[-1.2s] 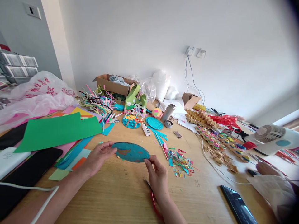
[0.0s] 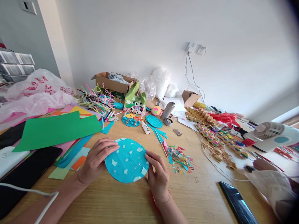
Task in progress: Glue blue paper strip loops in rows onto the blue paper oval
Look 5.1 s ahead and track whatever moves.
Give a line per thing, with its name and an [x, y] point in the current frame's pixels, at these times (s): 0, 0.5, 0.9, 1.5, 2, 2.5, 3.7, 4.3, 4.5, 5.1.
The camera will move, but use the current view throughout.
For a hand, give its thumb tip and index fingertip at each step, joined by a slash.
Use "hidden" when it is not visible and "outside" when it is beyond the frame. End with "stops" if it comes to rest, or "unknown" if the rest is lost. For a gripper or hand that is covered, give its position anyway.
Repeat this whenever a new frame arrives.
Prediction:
blue paper oval with pale patches: [127, 161] [127, 160] [132, 152] [128, 155] [129, 160] [125, 151] [124, 152] [122, 151] [123, 151] [123, 146]
left hand: [113, 156]/[120, 149] [115, 157]/[122, 151] [110, 138]/[123, 139] [122, 153]/[121, 138] [123, 156]/[124, 140] [120, 150]/[119, 136] [120, 150]/[119, 138] [118, 150]/[115, 137] [116, 150]/[114, 138] [117, 144]/[120, 140]
right hand: [149, 162]/[144, 157] [148, 164]/[145, 157] [150, 163]/[146, 158] [143, 159]/[140, 154] [156, 153]/[154, 157] [169, 153]/[169, 157] [129, 156]/[129, 161] [155, 121]/[155, 123] unknown

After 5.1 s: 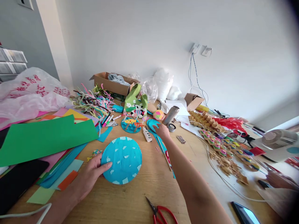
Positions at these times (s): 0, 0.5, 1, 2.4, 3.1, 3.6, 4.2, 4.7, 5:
blue paper oval with pale patches: [121, 161] [122, 165] [121, 166] [124, 179] [123, 175] [122, 167] [122, 174] [121, 177] [122, 178]
left hand: [114, 160]/[117, 152] [114, 163]/[118, 156] [114, 163]/[118, 158] [116, 169]/[122, 165] [116, 164]/[118, 164] [114, 162]/[114, 162] [114, 166]/[113, 157] [108, 167]/[110, 156] [124, 188]/[126, 164]
right hand: [154, 125]/[156, 126] [137, 158]/[137, 164] [134, 173]/[132, 174] [139, 165]/[137, 161] [138, 167]/[135, 166] [137, 166]/[136, 166] [134, 166]/[133, 165] [136, 167]/[136, 159] [124, 181]/[130, 160]

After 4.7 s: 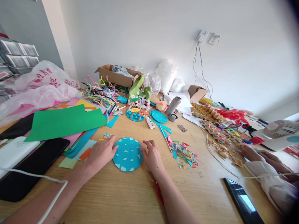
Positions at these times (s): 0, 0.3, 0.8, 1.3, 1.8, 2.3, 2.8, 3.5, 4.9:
blue paper oval with pale patches: [128, 154] [129, 155] [128, 156] [120, 174] [121, 172] [154, 141] [145, 158] [136, 163] [133, 163]
red-handled scissors: [158, 190] [158, 190] [158, 190] [158, 190] [158, 190] [158, 190] [158, 190] [171, 191] [179, 176]
left hand: [117, 146]/[118, 138] [131, 162]/[132, 145] [131, 172]/[134, 150] [129, 155]/[127, 150] [121, 138]/[120, 143] [129, 158]/[134, 148] [126, 152]/[129, 142] [134, 176]/[138, 160] [137, 189]/[133, 182]
right hand: [141, 147]/[141, 142] [131, 157]/[136, 142] [131, 159]/[135, 145] [129, 165]/[133, 150] [131, 163]/[136, 155] [163, 138]/[164, 138] [153, 146]/[155, 143] [179, 197]/[175, 196] [128, 152]/[131, 139]

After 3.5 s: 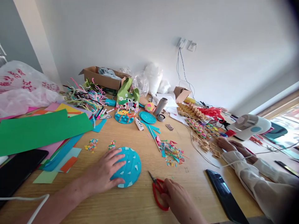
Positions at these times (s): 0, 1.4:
red-handled scissors: [159, 190] [166, 174]
left hand: [123, 181]/[126, 164] [126, 194]/[121, 187]
right hand: [167, 194]/[163, 194] [116, 157]/[120, 143]

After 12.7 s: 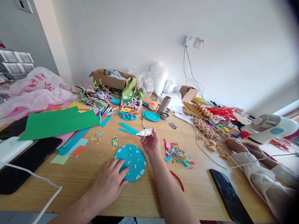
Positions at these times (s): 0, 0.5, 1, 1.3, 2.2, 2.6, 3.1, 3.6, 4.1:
blue paper oval with pale patches: [130, 162] [130, 157] stops
white glue bottle: [145, 133] [147, 132] [145, 137] [146, 137] [145, 139] [144, 140] [144, 140] [142, 140] [141, 141]
left hand: [125, 178]/[130, 169] [122, 168]/[126, 160] [127, 167]/[129, 156] [120, 158]/[123, 157] [121, 165]/[129, 163] [123, 162]/[130, 160] [124, 157]/[133, 151] [121, 157]/[129, 154] [123, 162]/[130, 158]
right hand: [153, 126]/[148, 131] [154, 125]/[150, 129] [151, 130]/[147, 134] [149, 132]/[148, 137] [144, 134]/[147, 139] [148, 133]/[145, 140] [148, 133]/[146, 140] [142, 135]/[144, 140] [137, 139]/[142, 142]

